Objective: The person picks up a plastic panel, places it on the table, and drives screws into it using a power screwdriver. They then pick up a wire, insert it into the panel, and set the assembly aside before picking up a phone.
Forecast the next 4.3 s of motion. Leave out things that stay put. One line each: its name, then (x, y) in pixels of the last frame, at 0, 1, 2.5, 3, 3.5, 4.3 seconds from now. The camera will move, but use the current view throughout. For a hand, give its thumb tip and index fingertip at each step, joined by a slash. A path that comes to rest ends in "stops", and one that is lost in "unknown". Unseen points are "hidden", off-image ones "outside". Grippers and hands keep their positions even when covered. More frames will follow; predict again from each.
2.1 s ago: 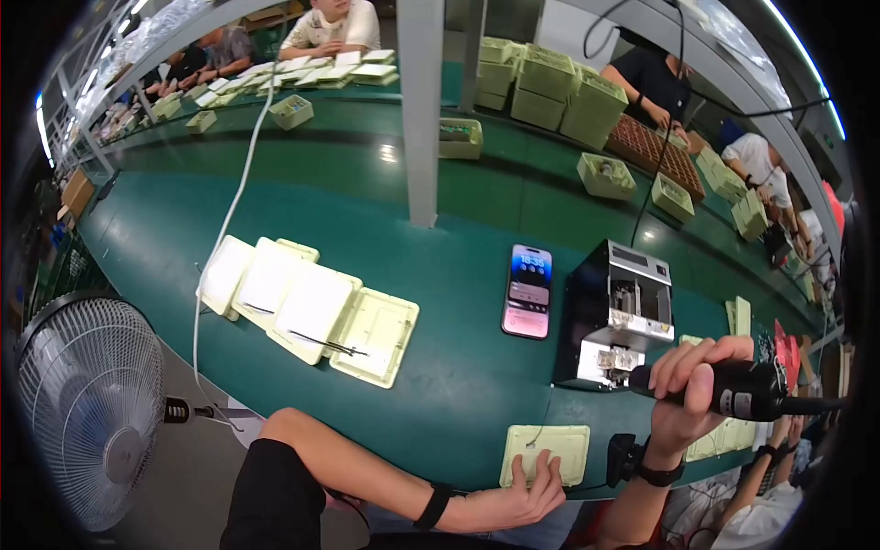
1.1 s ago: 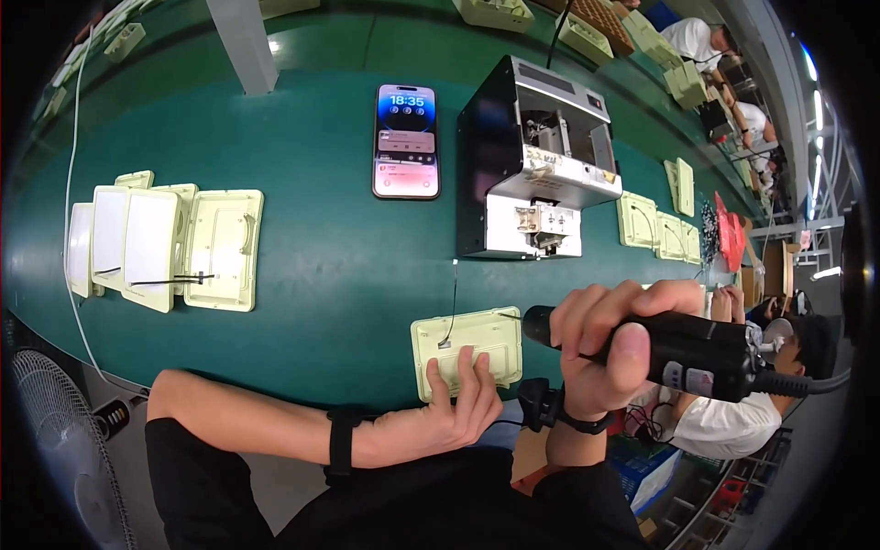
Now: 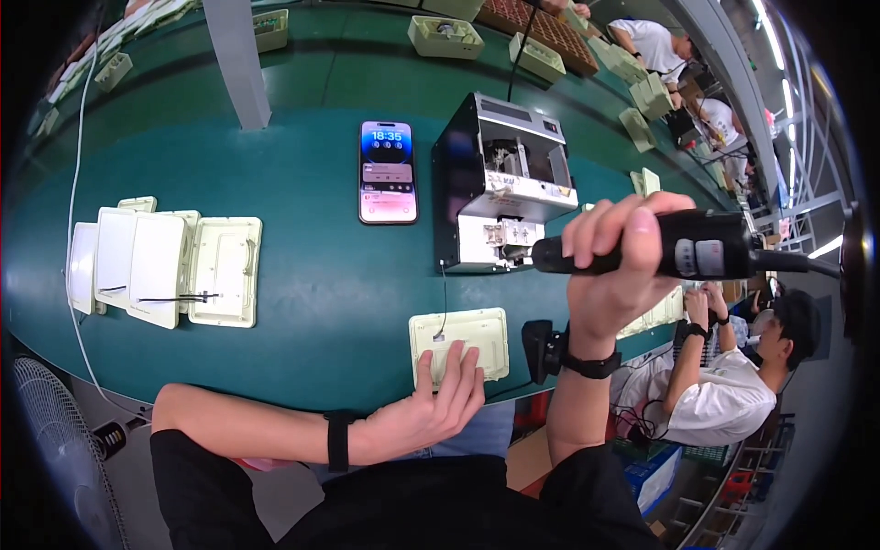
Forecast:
black power screwdriver: (653, 246) (574, 319) (647, 296) (629, 333) (611, 340) (639, 250)
pale green plastic panel with wire: (459, 348) (460, 354) (446, 337) (446, 336) (450, 337) (454, 337)
left hand: (455, 401)/(468, 367) (459, 408)/(451, 384) (444, 396)/(455, 358) (444, 392)/(456, 358) (455, 395)/(461, 360) (462, 396)/(464, 361)
right hand: (654, 215)/(659, 203) (524, 309)/(548, 276) (645, 274)/(659, 250) (597, 316)/(613, 302) (586, 324)/(600, 314) (629, 213)/(635, 197)

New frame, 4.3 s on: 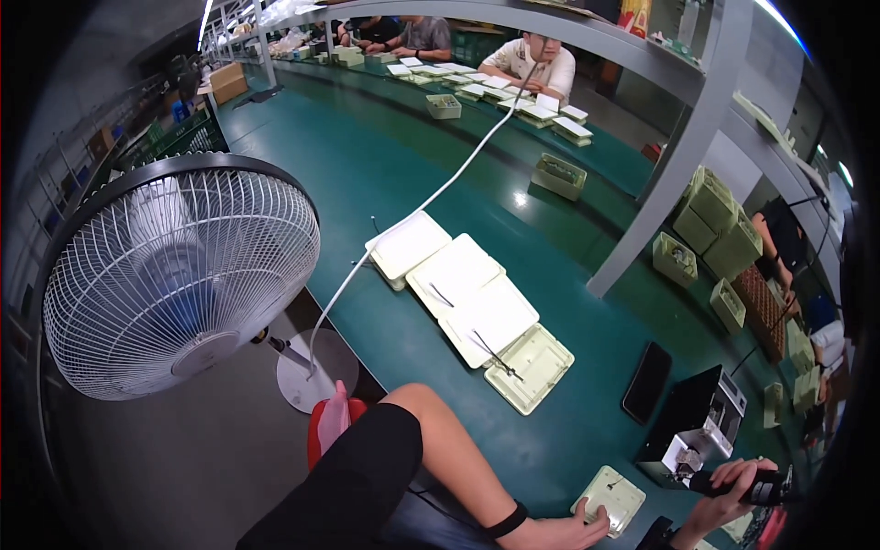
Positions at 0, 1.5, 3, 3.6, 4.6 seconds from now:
black power screwdriver: (745, 484) (694, 514) (669, 508) (760, 478) (695, 540)
pale green plastic panel with wire: (609, 500) (612, 498) (599, 489) (630, 490) (627, 484)
left hand: (578, 541)/(601, 519) (555, 544)/(581, 523) (535, 549)/(538, 532) (595, 507)/(631, 475) (574, 495)/(626, 472)
right hand: (753, 460)/(760, 453) (683, 504)/(693, 494) (629, 483)/(654, 475) (755, 458)/(763, 452) (689, 526)/(697, 525)

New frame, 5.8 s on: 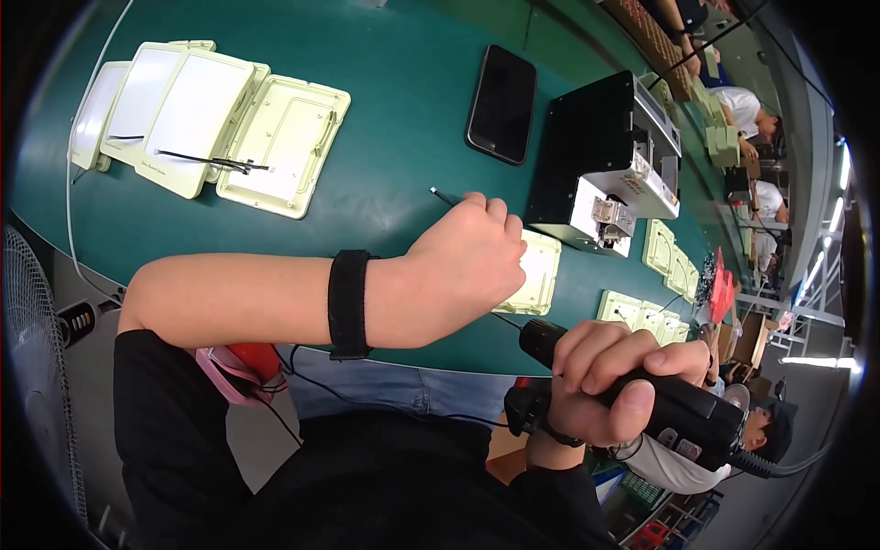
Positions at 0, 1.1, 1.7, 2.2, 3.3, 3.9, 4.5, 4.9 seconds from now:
black power screwdriver: (649, 396) (684, 438) (671, 426) (692, 475) (719, 323) (692, 333) (761, 318) (729, 324)
pale green plastic panel with wire: (520, 271) (312, 164) (308, 134) (278, 128) stops
pale green plastic panel with wire: (619, 309) (619, 309) (619, 309) (619, 309) (521, 310) (522, 314) (522, 313) (527, 301)
left hand: (456, 279)/(492, 243) (262, 186)/(269, 219) (314, 170)/(325, 90) (543, 338)/(592, 287) (499, 363)/(532, 334) (501, 367)/(528, 337) (494, 366)/(531, 333) (494, 355)/(536, 324)
right hand: (645, 393)/(664, 356) (693, 442)/(694, 417) (683, 425)/(679, 400) (696, 480)/(698, 457) (729, 297)/(735, 278) (678, 305)/(686, 298) (766, 294)/(772, 283) (736, 290)/(739, 279)

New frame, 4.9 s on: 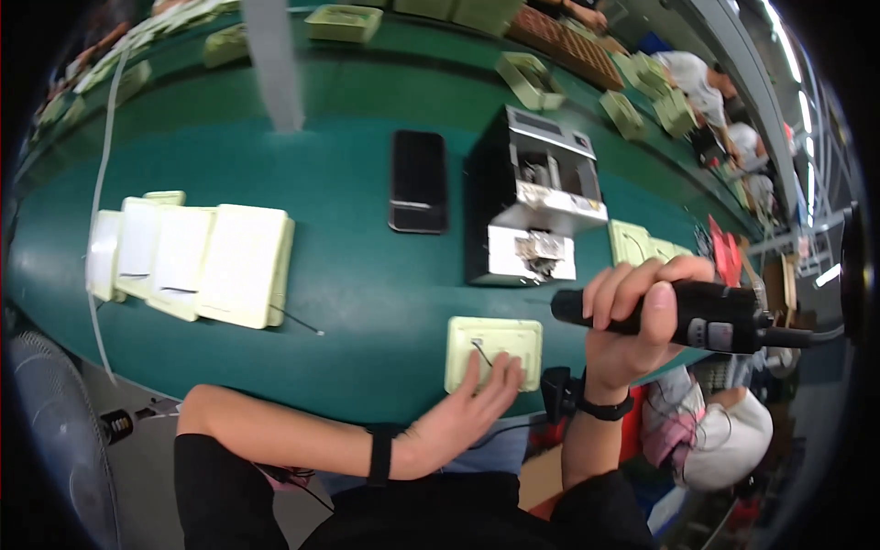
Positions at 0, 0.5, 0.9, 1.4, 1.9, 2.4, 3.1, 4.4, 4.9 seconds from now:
black power screwdriver: (671, 313) (671, 296) (613, 320) (601, 314) (580, 316) (695, 306) (668, 339) (641, 319) (554, 336)
pale green plastic panel with wire: (494, 355) (496, 356) (491, 353) (484, 352) (476, 351) (488, 340) (496, 332) (485, 329) (478, 331)
left hand: (484, 410)/(515, 373) (482, 411)/(513, 375) (479, 414)/(513, 380) (482, 412)/(518, 378) (487, 418)/(509, 382) (481, 407)/(505, 368) (473, 405)/(506, 363) (487, 410)/(502, 373) (477, 406)/(497, 381)
right hand: (663, 276)/(669, 262) (663, 272)/(667, 252) (592, 301)/(605, 279) (592, 298)/(602, 269) (576, 295)/(590, 275) (709, 276)/(715, 258) (659, 317)/(669, 300) (653, 295)/(661, 267) (534, 326)/(551, 297)

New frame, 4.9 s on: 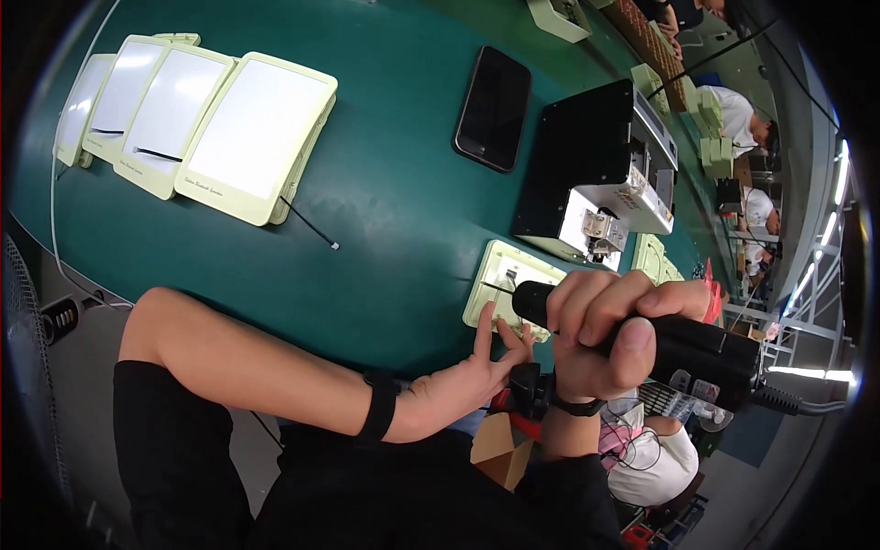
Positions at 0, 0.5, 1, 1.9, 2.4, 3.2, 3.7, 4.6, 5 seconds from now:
black power screwdriver: (653, 344) (663, 350) (721, 313) (735, 369) (697, 409) (662, 389) (735, 308) (640, 404) (650, 425)
pale green plastic panel with wire: (513, 290) (509, 287) (524, 298) (532, 293) (527, 296) (528, 291) (522, 298) (521, 292) (479, 302)
left hand: (469, 363)/(495, 342) (473, 362)/(498, 335) (478, 333)/(507, 303) (468, 337)/(491, 296) (464, 333)/(483, 300) (460, 326)/(486, 297) (463, 326)/(487, 290) (465, 324)/(504, 296) (438, 351)/(471, 308)
right hand: (644, 329)/(653, 300) (659, 339)/(667, 313) (720, 283)/(730, 273) (747, 348)/(761, 336) (705, 394)/(713, 378) (657, 369)/(663, 362) (745, 266)/(751, 257) (623, 386)/(636, 368) (662, 433)/(663, 395)

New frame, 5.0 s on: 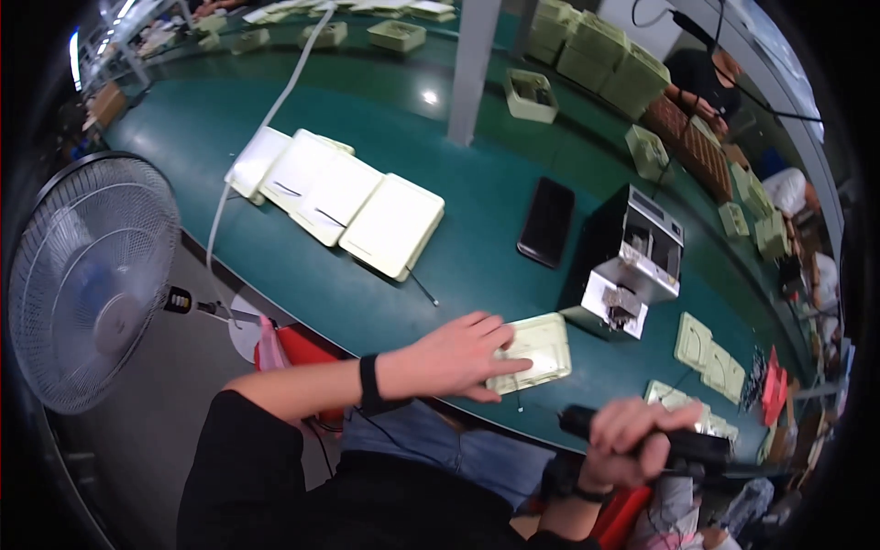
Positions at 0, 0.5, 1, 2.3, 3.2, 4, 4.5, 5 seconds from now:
black power screwdriver: (649, 440) (664, 471) (696, 529) (747, 462) (680, 359) (675, 359) (699, 344) (649, 342)
pale green plastic panel with wire: (527, 353) (401, 226) (383, 203) stops
pale green plastic panel with wire: (665, 397) (665, 397) (665, 397) (581, 415) (544, 393) (543, 394) (550, 393) (550, 398)
left hand: (494, 396)/(524, 365) (406, 271)/(400, 232) (553, 428)/(569, 422) (548, 455)/(573, 439) (516, 419)/(551, 396) (519, 423)/(550, 401) (522, 423)/(549, 400) (522, 423)/(539, 399)
right hand: (657, 442)/(664, 418) (670, 472)/(673, 452) (698, 540)/(707, 519) (758, 451)/(763, 435) (671, 339)/(686, 332) (669, 339)/(682, 339) (694, 315)/(708, 305) (638, 315)/(658, 308)

